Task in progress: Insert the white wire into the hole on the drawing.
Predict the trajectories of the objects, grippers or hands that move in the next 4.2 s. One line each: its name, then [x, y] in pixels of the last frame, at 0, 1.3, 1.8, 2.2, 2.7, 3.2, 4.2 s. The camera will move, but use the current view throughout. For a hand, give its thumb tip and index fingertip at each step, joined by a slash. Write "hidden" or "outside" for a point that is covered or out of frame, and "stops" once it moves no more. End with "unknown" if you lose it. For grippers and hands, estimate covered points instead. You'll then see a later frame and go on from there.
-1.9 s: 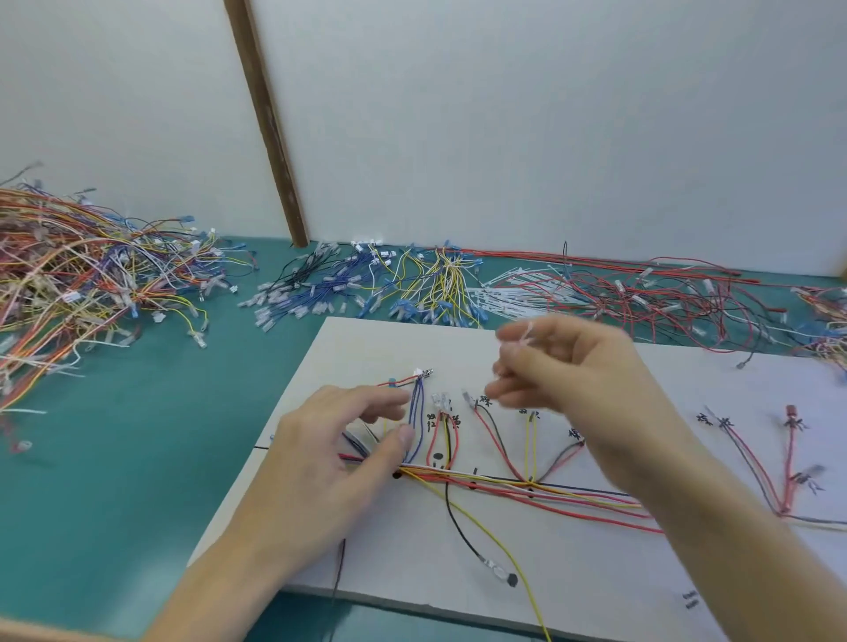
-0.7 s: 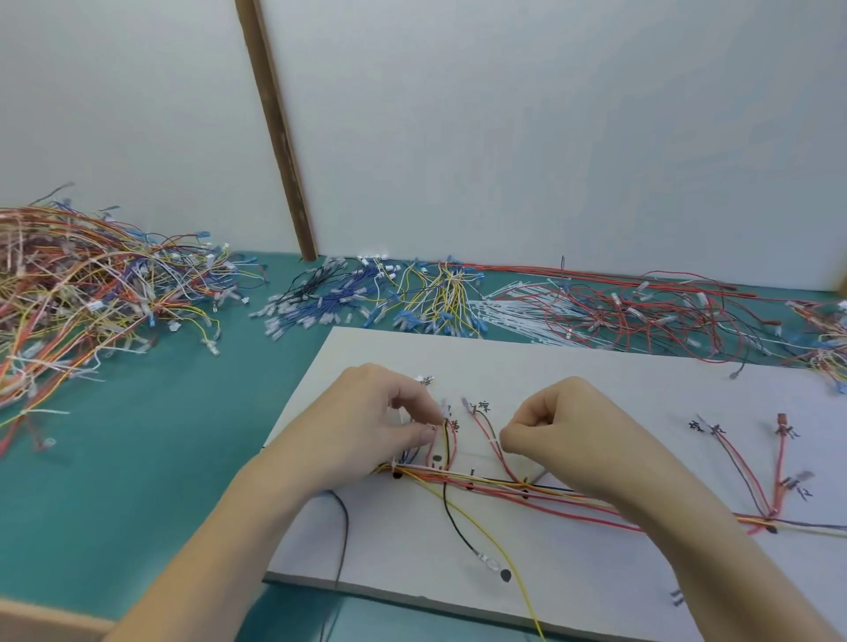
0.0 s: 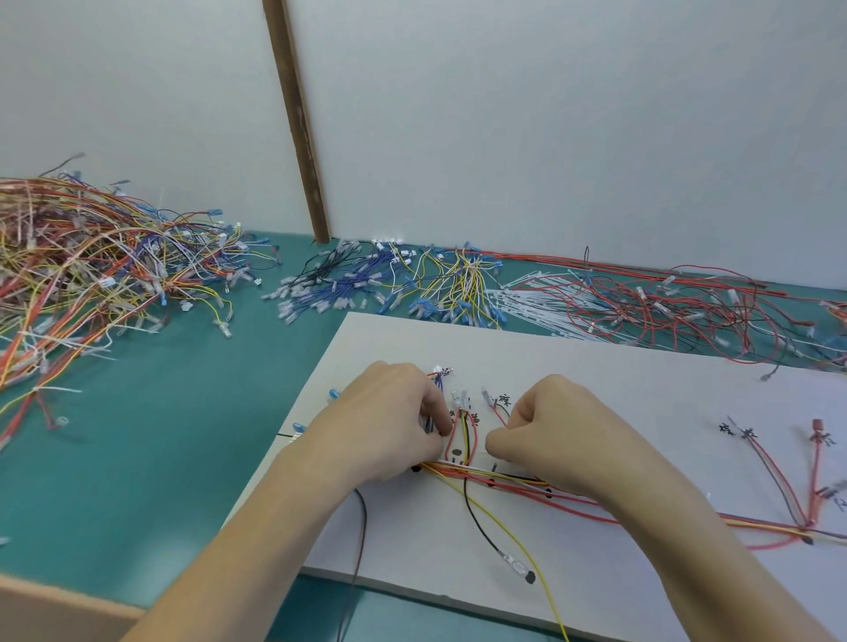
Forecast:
left hand: [440, 433]/[455, 425] [443, 424]/[463, 420] [460, 411]/[453, 398] [454, 432]/[450, 415] [452, 433]/[458, 429] [457, 426]/[465, 427] [463, 427]/[474, 423]
right hand: [503, 444]/[534, 448] [466, 433]/[471, 434] [463, 429]/[459, 428] [464, 424]/[462, 429] [487, 425]/[481, 420] [478, 424]/[476, 423] [469, 423]/[470, 426]

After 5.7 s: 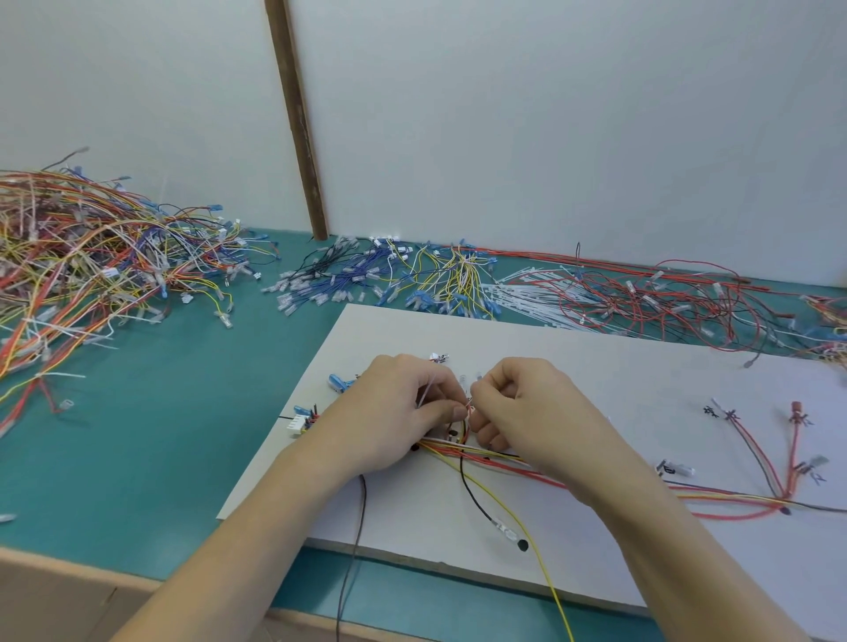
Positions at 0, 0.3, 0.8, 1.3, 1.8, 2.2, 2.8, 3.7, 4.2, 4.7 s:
white cable tie: [426, 393] [468, 408] [469, 408] [469, 407] [464, 405] [465, 403] [469, 414] [464, 402] [454, 398] [463, 400]
left hand: [460, 406]/[465, 412] [465, 405]/[468, 411] [460, 400]/[478, 409] [470, 414]/[464, 424] [466, 413]/[452, 440] [462, 417]/[463, 432] [452, 433]/[459, 460] [474, 409]/[477, 407] [469, 403]/[471, 405] [471, 404]/[472, 397]
right hand: [479, 390]/[475, 411] [479, 389]/[476, 413] [465, 390]/[472, 410] [492, 383]/[485, 400] [477, 385]/[475, 403] [486, 394]/[476, 406] [488, 384]/[484, 400] [547, 307]/[539, 315] [554, 303]/[548, 303] [556, 285]/[550, 285]

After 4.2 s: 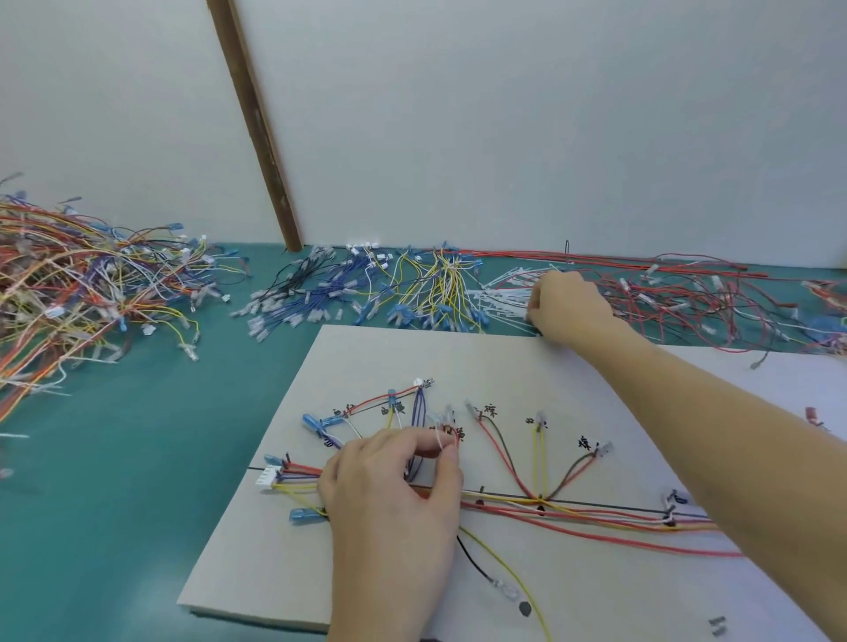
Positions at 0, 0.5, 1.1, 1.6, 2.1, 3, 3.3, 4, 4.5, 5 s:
white cable tie: hidden [512, 261] [590, 411] [559, 445] [566, 481] [533, 572] [522, 570] [539, 613] [577, 543] [520, 450]
long yellow wire: [513, 577] [513, 577] [513, 577] [513, 577] [513, 577] [513, 577] [513, 577] [404, 596] outside outside
short black wire: [472, 561] [472, 561] [472, 561] [472, 561] [462, 553] [441, 537] [445, 566] stops
left hand: [457, 443]/[458, 446] [459, 443]/[460, 436] [591, 417]/[592, 420] [558, 435]/[553, 440] [471, 594]/[511, 573] [417, 554]/[426, 543] [416, 590]/[418, 586] outside/[396, 626] outside [445, 561]/[440, 545]
right hand: [544, 309]/[538, 309] [546, 293]/[539, 295] [608, 471]/[616, 491] [554, 454]/[571, 446] [561, 487]/[553, 482] [524, 578]/[520, 595] [503, 607]/[503, 620] outside [578, 558]/[553, 591] [516, 460]/[512, 467]

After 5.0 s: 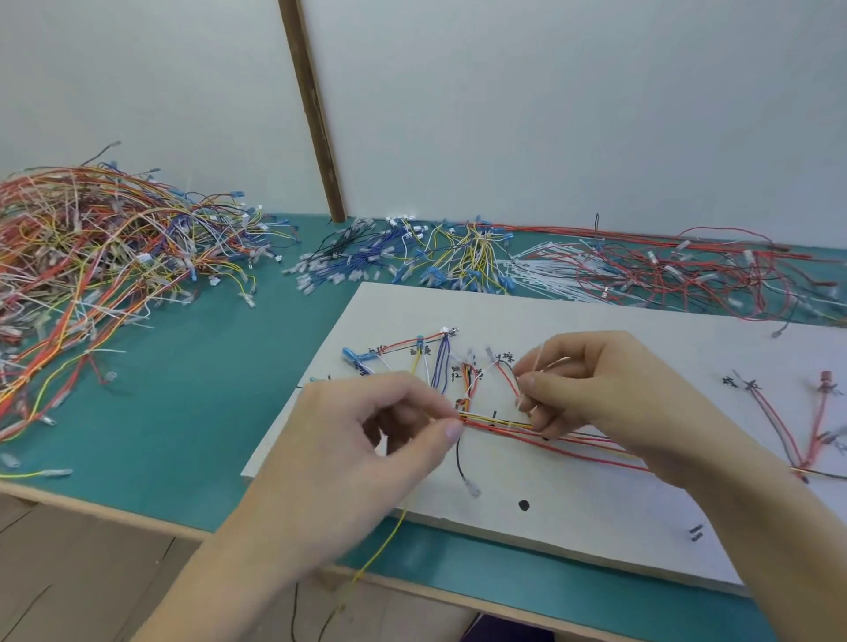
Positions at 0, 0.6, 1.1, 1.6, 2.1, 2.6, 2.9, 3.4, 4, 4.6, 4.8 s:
white cable tie: [529, 376] [567, 295] [553, 315] [517, 330] [495, 360] [483, 376] [485, 375] [496, 379] [496, 385] stops
left hand: [456, 433]/[453, 425] [541, 346]/[530, 347] [532, 356]/[521, 354] [515, 324]/[510, 328] [494, 447]/[486, 445] [510, 471]/[502, 436] [516, 471]/[509, 443] [519, 429]/[497, 430] [496, 405]/[511, 379] [493, 401]/[510, 379] [492, 396]/[504, 379]
right hand: [526, 384]/[521, 389] [576, 286]/[563, 295] [573, 295]/[563, 295] [533, 325]/[529, 318] [501, 354]/[496, 354] [488, 390]/[481, 381] [490, 388]/[489, 384] [495, 388]/[491, 388] [491, 391]/[487, 387] [492, 394]/[484, 394] [491, 386]/[484, 397]

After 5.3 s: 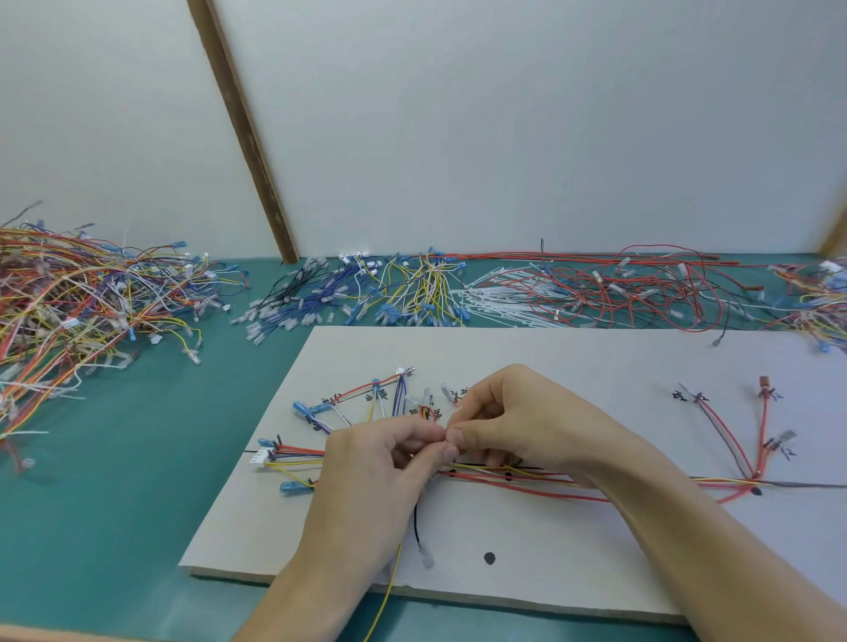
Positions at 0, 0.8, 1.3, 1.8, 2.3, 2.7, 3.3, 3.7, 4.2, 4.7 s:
white cable tie: [447, 442] [452, 433] [451, 439] [452, 431] [444, 423] stops
white cable tie: hidden hidden hidden hidden hidden hidden [492, 272] [516, 312] [560, 513] [535, 617]
long yellow wire: [393, 572] [393, 572] [393, 572] [393, 572] [393, 572] [393, 572] [380, 559] [411, 540] [410, 517] [402, 547]
long black wire: [321, 601] [321, 601] [321, 601] [321, 601] [321, 601] [321, 601] [321, 601] [332, 534] [335, 528] [343, 528]
left hand: [454, 445]/[457, 424] [450, 441]/[457, 449] [450, 443]/[450, 459] [454, 457]/[451, 463] [406, 465]/[417, 460] [240, 543]/[271, 535] outside/[397, 590] outside outside [382, 614]/outside
right hand: [448, 437]/[451, 445] [450, 407]/[449, 419] [459, 407]/[456, 415] [464, 389]/[456, 395] [524, 315]/[515, 318] [511, 318]/[521, 323] [516, 289]/[521, 293] [541, 333]/[516, 318] [569, 550]/[550, 541] [536, 607]/[501, 620]

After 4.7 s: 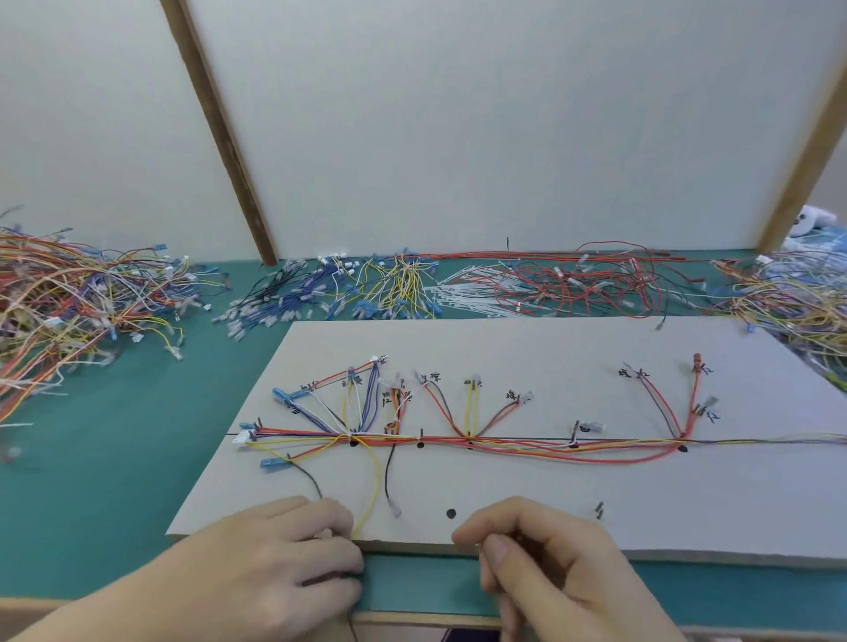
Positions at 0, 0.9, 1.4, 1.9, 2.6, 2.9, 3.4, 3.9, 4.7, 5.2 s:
white cable tie: [482, 548] [561, 469] [563, 490] [570, 434] [558, 473] [544, 448] [487, 423] [462, 437] [462, 424] [461, 454]
long yellow wire: [371, 503] [481, 496] [479, 505] [473, 452] [491, 501] [516, 506] [504, 499] [491, 481] [488, 493] [491, 495]
long black wire: [318, 490] [417, 485] [404, 489] [409, 456] [466, 497] [513, 491] [499, 488] stops
left hand: [351, 555]/[349, 590] [456, 502]/[457, 489] [465, 531]/[459, 489] [385, 511]/[401, 411] [457, 504]/[472, 481] [444, 493]/[456, 497] [456, 488]/[458, 482] [455, 468]/[447, 448] [447, 457]/[446, 446] [449, 460]/[448, 405]
right hand: [484, 542]/[452, 550] [505, 487]/[502, 498] [507, 506]/[492, 506] [509, 440]/[499, 455] [518, 489]/[519, 505] [533, 403]/[491, 423] [488, 355]/[448, 360] [474, 391]/[440, 393] [450, 425]/[449, 444] [466, 450]/[455, 473]

